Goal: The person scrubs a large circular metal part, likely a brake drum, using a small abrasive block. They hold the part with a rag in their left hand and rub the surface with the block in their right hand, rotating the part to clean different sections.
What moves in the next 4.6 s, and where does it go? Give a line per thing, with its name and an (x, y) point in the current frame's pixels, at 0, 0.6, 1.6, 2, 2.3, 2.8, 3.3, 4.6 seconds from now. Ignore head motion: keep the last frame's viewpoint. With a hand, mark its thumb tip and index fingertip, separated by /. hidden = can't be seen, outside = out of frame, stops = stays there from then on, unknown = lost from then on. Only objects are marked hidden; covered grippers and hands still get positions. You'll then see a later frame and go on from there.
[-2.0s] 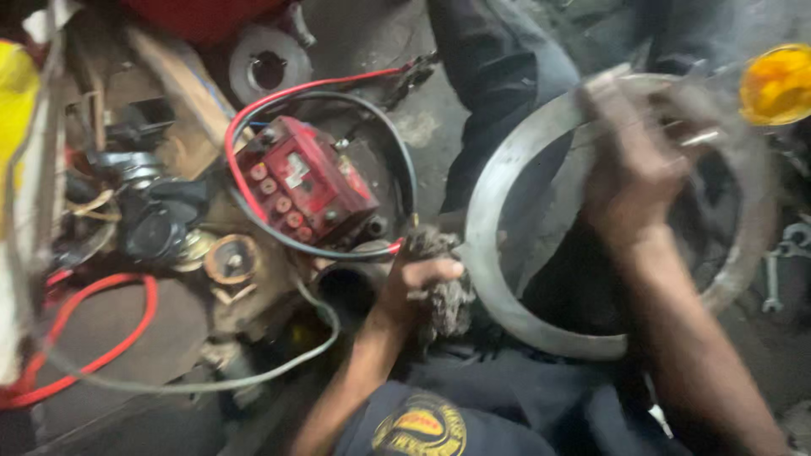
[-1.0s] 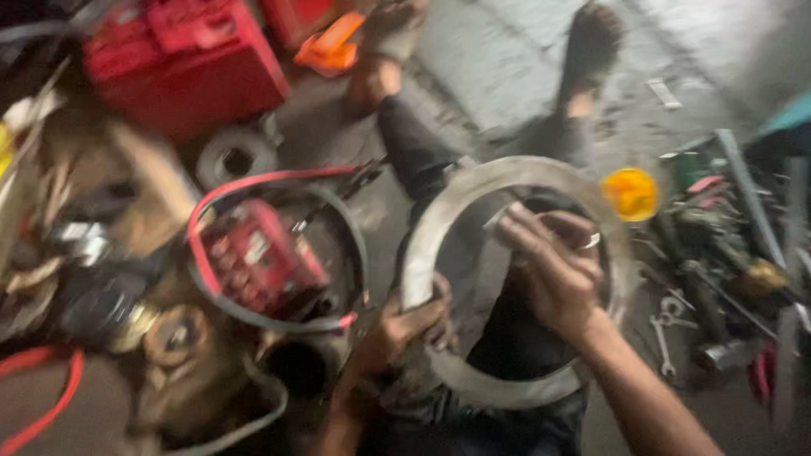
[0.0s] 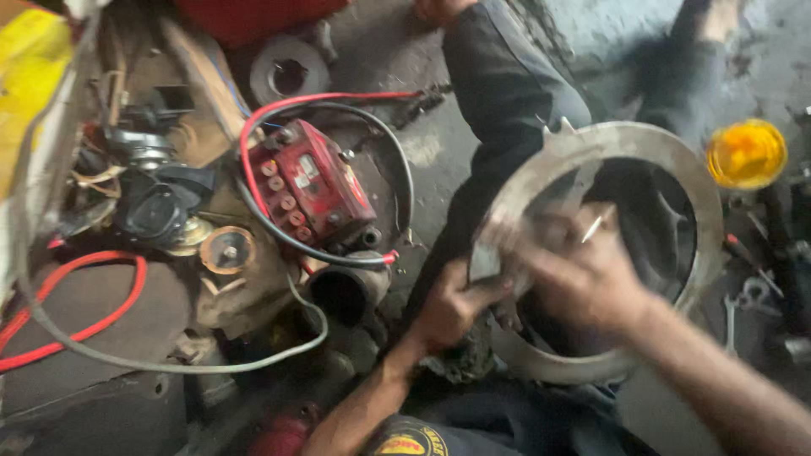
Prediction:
large flat metal ring: (597, 251) (597, 261) (601, 256) (608, 243) (615, 244) (597, 254) stops
small abrasive block: (494, 234) (538, 181) (491, 242) (594, 132) (608, 129) (608, 143) (609, 153) (683, 169)
left hand: (509, 281)/(515, 276) (500, 301)/(515, 286) (514, 277)/(522, 278) (510, 283)/(518, 280) (506, 299)/(517, 280) (505, 288)/(511, 288) (501, 292)/(509, 294) (497, 292)/(504, 288)
right hand: (539, 257)/(507, 238) (582, 237)/(543, 193) (542, 260)/(516, 226) (562, 256)/(525, 224) (608, 175)/(592, 139) (616, 178)/(601, 138) (607, 197)/(598, 145) (671, 220)/(671, 152)

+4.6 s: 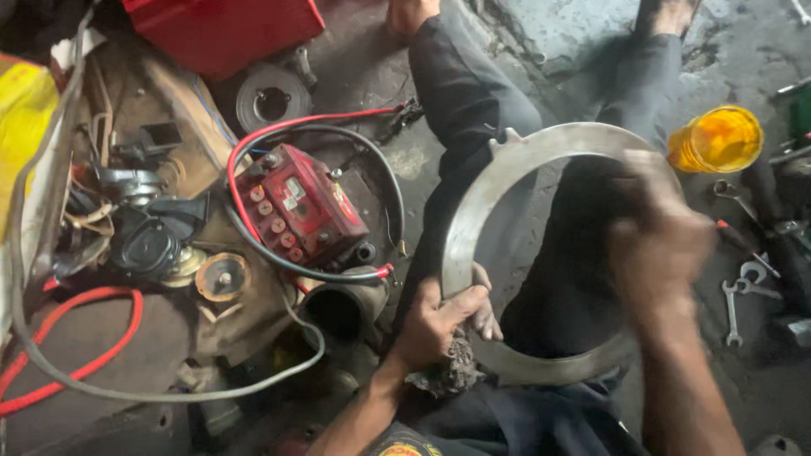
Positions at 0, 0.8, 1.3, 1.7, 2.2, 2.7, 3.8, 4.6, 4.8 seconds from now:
large flat metal ring: (570, 253) (580, 255) (587, 252) (588, 238) (583, 203) hidden (568, 222) (567, 242) (570, 245)
small abrasive block: (642, 160) (666, 167) (600, 146) (777, 259) hidden hidden (510, 149) (461, 246) (490, 214)
dirty gray rag: (447, 369) (458, 371) (458, 366) (437, 359) (474, 425) (420, 425) (454, 364) (448, 377) (451, 382)
left hand: (479, 293)/(486, 288) (483, 295)/(489, 290) (486, 294)/(492, 285) (485, 287)/(481, 294) (551, 388)/(563, 386) (491, 364)/(492, 363) (480, 313)/(484, 310) (472, 318)/(477, 301) (476, 318)/(481, 299)
right hand: (638, 210)/(629, 145) (623, 205)/(624, 149) (593, 204)/(596, 147) (759, 279)/(743, 280) (669, 108)/(671, 102) unknown

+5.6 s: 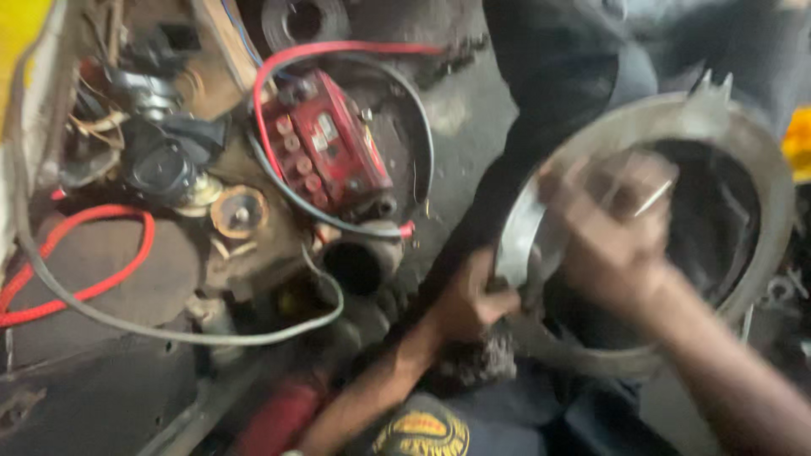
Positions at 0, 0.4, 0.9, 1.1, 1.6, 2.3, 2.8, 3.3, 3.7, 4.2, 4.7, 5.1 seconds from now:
large flat metal ring: (644, 233) (644, 234) (649, 238) (647, 235) (648, 240) (649, 242) (647, 239) (627, 245) (647, 241) (634, 241) stops
small abrasive block: (549, 180) (536, 197) (535, 200) (619, 134) (605, 160) (601, 165) (624, 145) (516, 209) (646, 135) (571, 152) (640, 123) (567, 149)
left hand: (513, 299)/(528, 268) (512, 292)/(530, 261) (504, 299)/(515, 272) (504, 304)/(509, 287) (506, 298)/(516, 284) (505, 306)/(517, 275) (509, 310)/(525, 286) (507, 307)/(522, 279) (508, 312)/(526, 284) (503, 310)/(522, 277) (505, 308)/(520, 280) (501, 309)/(508, 292)
right hand: (551, 196)/(543, 182) (560, 215)/(541, 197) (567, 218)/(551, 198) (578, 226)/(565, 204) (611, 211)/(592, 188) (605, 200)/(594, 167) (615, 205)/(597, 175) (549, 249)/(531, 219) (597, 196)/(593, 160) (602, 199)/(597, 167) (640, 156)/(632, 136) (587, 186)/(579, 158)

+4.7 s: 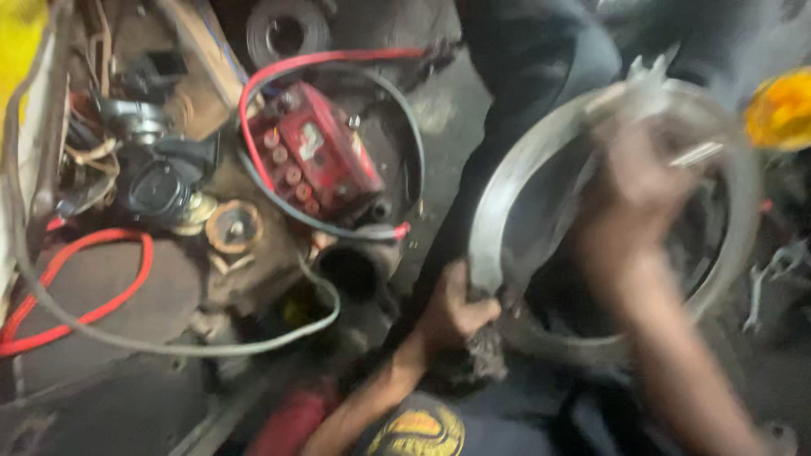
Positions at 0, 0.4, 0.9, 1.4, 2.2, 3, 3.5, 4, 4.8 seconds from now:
large flat metal ring: (613, 222) (606, 224) (613, 222) (617, 223) (604, 225) (608, 218) (597, 223) (606, 223) (604, 223)
small abrasive block: (606, 109) (534, 138) (546, 125) (642, 102) (577, 129) (655, 109) (579, 127) (600, 113) (556, 115)
dirty gray rag: (474, 356) (468, 352) (471, 350) (475, 353) (465, 351) (473, 353) (464, 352) (472, 354) (459, 347)
left hand: (493, 299)/(505, 270) (489, 300)/(494, 283) (492, 296)/(491, 293) (493, 301)/(507, 268) (488, 297)/(504, 268) (489, 296)/(497, 261) (486, 298)/(499, 272) (486, 295)/(492, 276) (481, 301)/(493, 269)
right hand: (609, 141)/(599, 121) (556, 173)/(545, 147) (565, 150)/(558, 113) (595, 162)/(587, 122) (578, 172)/(569, 135) (604, 164)/(596, 114) (575, 165)/(573, 132) (583, 173)/(586, 123) (595, 171)/(591, 125)

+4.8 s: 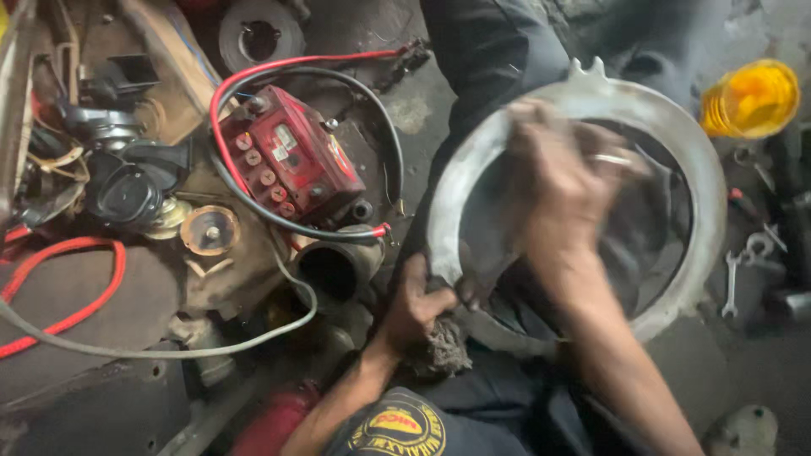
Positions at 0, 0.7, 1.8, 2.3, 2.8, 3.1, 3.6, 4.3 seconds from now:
large flat metal ring: (577, 218) (564, 216) (586, 216) (558, 204) (566, 210) (555, 217) (574, 220) (577, 218)
small abrasive block: (526, 113) (592, 110) (657, 102) (547, 72) (625, 104) (541, 114) (513, 133) (501, 140)
left hand: (461, 300)/(472, 267) (449, 298)/(466, 264) (461, 303)/(474, 270) (454, 299)/(463, 264) (454, 298)/(462, 271) (445, 303)/(447, 280) (455, 310)/(450, 292) (453, 298)/(462, 262)
right hand: (567, 167)/(560, 121) (591, 155)/(593, 107) (603, 142)/(618, 94) (562, 136)/(572, 92) (599, 167)/(595, 104) (560, 153)/(548, 114) (521, 171)/(507, 130) (516, 164)/(502, 135)

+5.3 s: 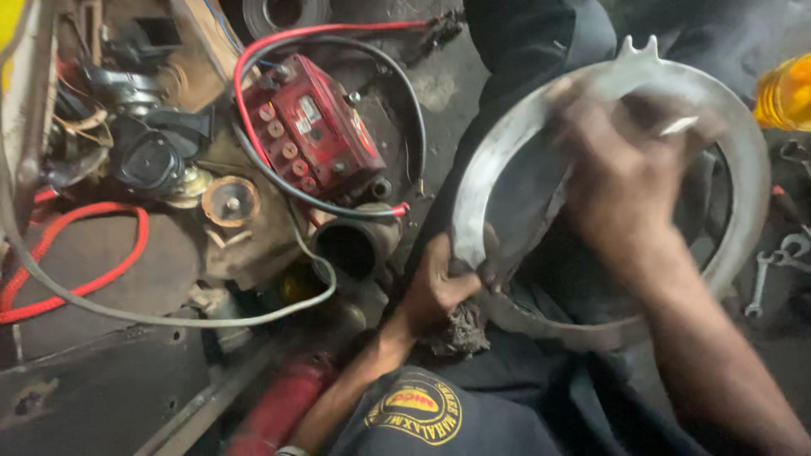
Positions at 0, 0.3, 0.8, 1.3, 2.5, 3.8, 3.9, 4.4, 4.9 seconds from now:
large flat metal ring: (610, 204) (611, 208) (612, 214) (621, 228) (616, 222) (601, 205) (615, 197) stops
small abrasive block: (566, 94) (539, 118) (491, 174) (655, 189) hidden (481, 190) (573, 94) (477, 203) (489, 195)
dirty gray rag: (457, 331) (456, 330) (453, 333) (433, 361) stops
left hand: (480, 278)/(491, 250) (482, 277)/(491, 244) (486, 272)/(491, 247) (484, 298)/(495, 254) (503, 345)/(525, 316) (504, 282)/(512, 274) (500, 285)/(507, 278) (494, 280)/(500, 278) (495, 282)/(503, 271)
right hand: (561, 157)/(544, 123) (546, 170)/(534, 136) (510, 211)/(494, 177) (708, 191)/(664, 168) (763, 80)/(755, 15) (538, 197)/(515, 177) (537, 201)/(516, 175) (532, 207)/(506, 180) (529, 212)/(517, 190)

